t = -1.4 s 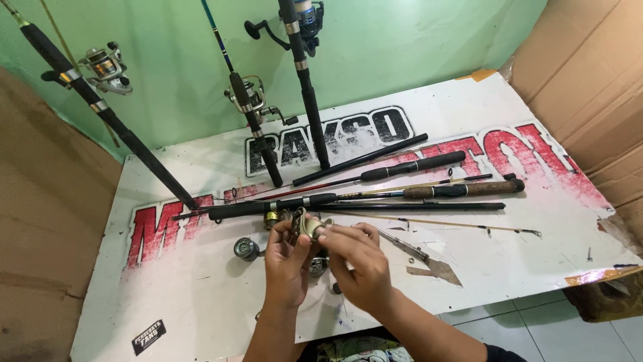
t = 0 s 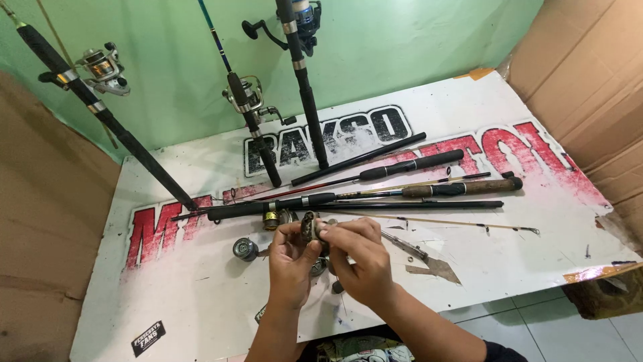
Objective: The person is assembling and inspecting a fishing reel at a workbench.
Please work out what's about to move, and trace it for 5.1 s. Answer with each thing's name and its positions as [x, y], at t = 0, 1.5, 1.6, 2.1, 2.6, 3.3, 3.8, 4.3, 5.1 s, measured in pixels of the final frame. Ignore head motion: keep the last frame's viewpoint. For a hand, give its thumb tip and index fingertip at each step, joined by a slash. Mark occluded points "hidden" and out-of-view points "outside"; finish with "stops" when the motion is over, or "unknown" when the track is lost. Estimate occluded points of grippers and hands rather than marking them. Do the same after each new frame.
right hand: [329, 245]/[323, 237] [321, 253]/[314, 247] [328, 247]/[320, 241] [326, 248]/[319, 244] [324, 251]/[317, 246] [326, 246]/[319, 245] [328, 247]/[321, 241] [328, 250]/[321, 247] [325, 251]/[320, 247]

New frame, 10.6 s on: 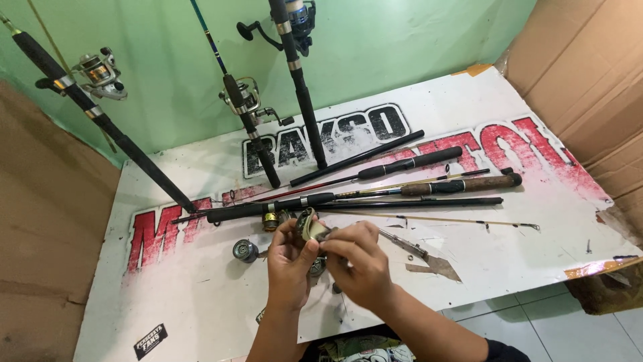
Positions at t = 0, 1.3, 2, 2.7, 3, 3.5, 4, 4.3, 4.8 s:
dark grey-brown cloth: [328, 235] [344, 255] [347, 251] [349, 252] [349, 251] [350, 252] [350, 251] [350, 259] [350, 260]
right hand: [324, 250]/[322, 249] [326, 251]/[324, 245] [326, 243]/[327, 237] [328, 245]/[327, 238] [329, 244]/[328, 238] [332, 244]/[331, 237] [331, 243]/[331, 238] [328, 246]/[328, 244] [328, 243]/[328, 243]

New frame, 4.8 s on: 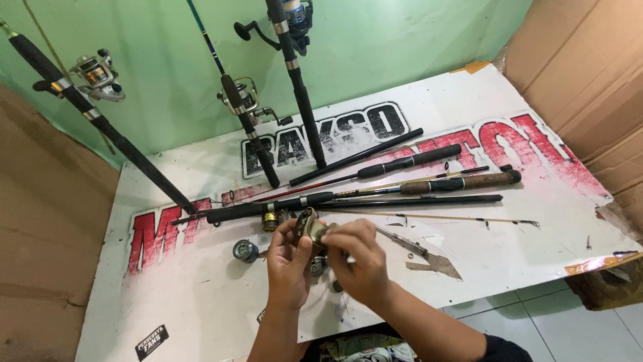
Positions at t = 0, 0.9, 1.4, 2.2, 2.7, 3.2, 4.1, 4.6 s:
gold reel rotor: [312, 228] [312, 224] [310, 221] [318, 229] [315, 229] [317, 242] stops
dark grey-brown cloth: [348, 258] [348, 245] [341, 244] [337, 247] [350, 234] [352, 241] [350, 253] [346, 265]
left hand: [306, 242]/[299, 221] [304, 235]/[300, 221] [313, 241]/[299, 220] [297, 230]/[303, 206] [315, 244]/[301, 211] [324, 262]/[310, 227] [325, 261]/[317, 225] [322, 259]/[319, 225]
right hand: [326, 242]/[325, 242] [333, 227]/[325, 230] [328, 232]/[322, 235] [334, 226]/[334, 221] [334, 230]/[333, 223] [334, 234]/[331, 231] [335, 252]/[329, 244] [331, 254]/[327, 248]

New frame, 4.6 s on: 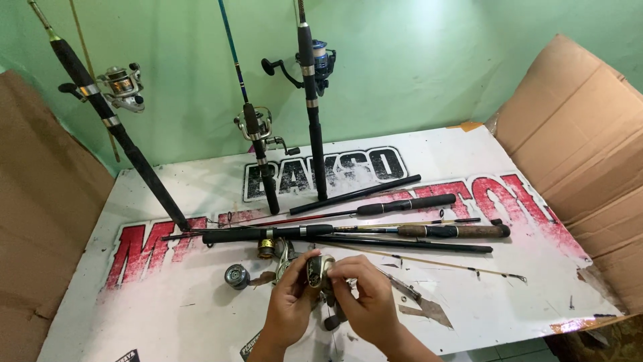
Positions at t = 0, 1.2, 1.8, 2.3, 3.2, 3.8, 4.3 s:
gold reel rotor: [320, 270] [312, 260] [316, 265] [314, 268] [313, 268] [311, 267] [308, 261]
dark grey-brown cloth: [347, 295] [343, 278] [343, 283] [343, 288] [341, 281] [345, 282] [344, 287]
left hand: [318, 288]/[319, 253] [316, 275]/[310, 245] [322, 279]/[317, 248] [319, 282]/[316, 252] [315, 283]/[316, 249] [313, 286]/[310, 249] [312, 277]/[307, 244]
right hand: [333, 283]/[330, 276] [355, 255]/[353, 248] [336, 274]/[332, 259] [335, 271]/[331, 261] [328, 277]/[325, 266] [328, 277]/[327, 269] [326, 282]/[323, 274]

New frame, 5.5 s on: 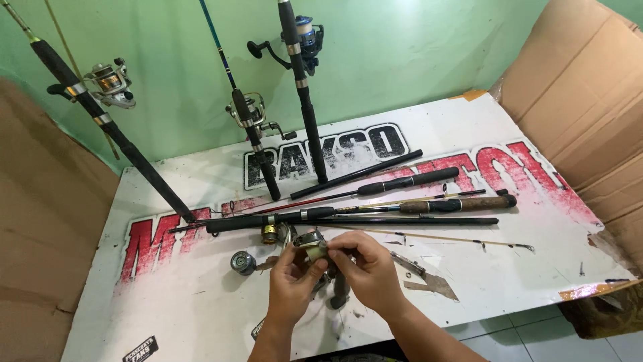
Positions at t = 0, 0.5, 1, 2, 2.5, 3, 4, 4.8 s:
gold reel rotor: [311, 246] [307, 247] [313, 247] [261, 256] [300, 275] [382, 255] [375, 268] [355, 262]
dark grey-brown cloth: [342, 280] [346, 276] [346, 273] [361, 253] [349, 253] [349, 253] [349, 253] hidden
left hand: [324, 265]/[316, 249] [320, 265]/[309, 239] [329, 266]/[318, 242] [260, 265]/[253, 253] [309, 294]/[297, 266] [260, 291]/[256, 278] [293, 270]/[276, 262] [268, 270]/[277, 260]
right hand: [332, 256]/[329, 247] [330, 262]/[329, 255] [333, 255]/[333, 249] [363, 241]/[361, 236] [312, 310]/[314, 255] [374, 259]/[382, 232] [360, 276]/[366, 247] [365, 257]/[351, 235]

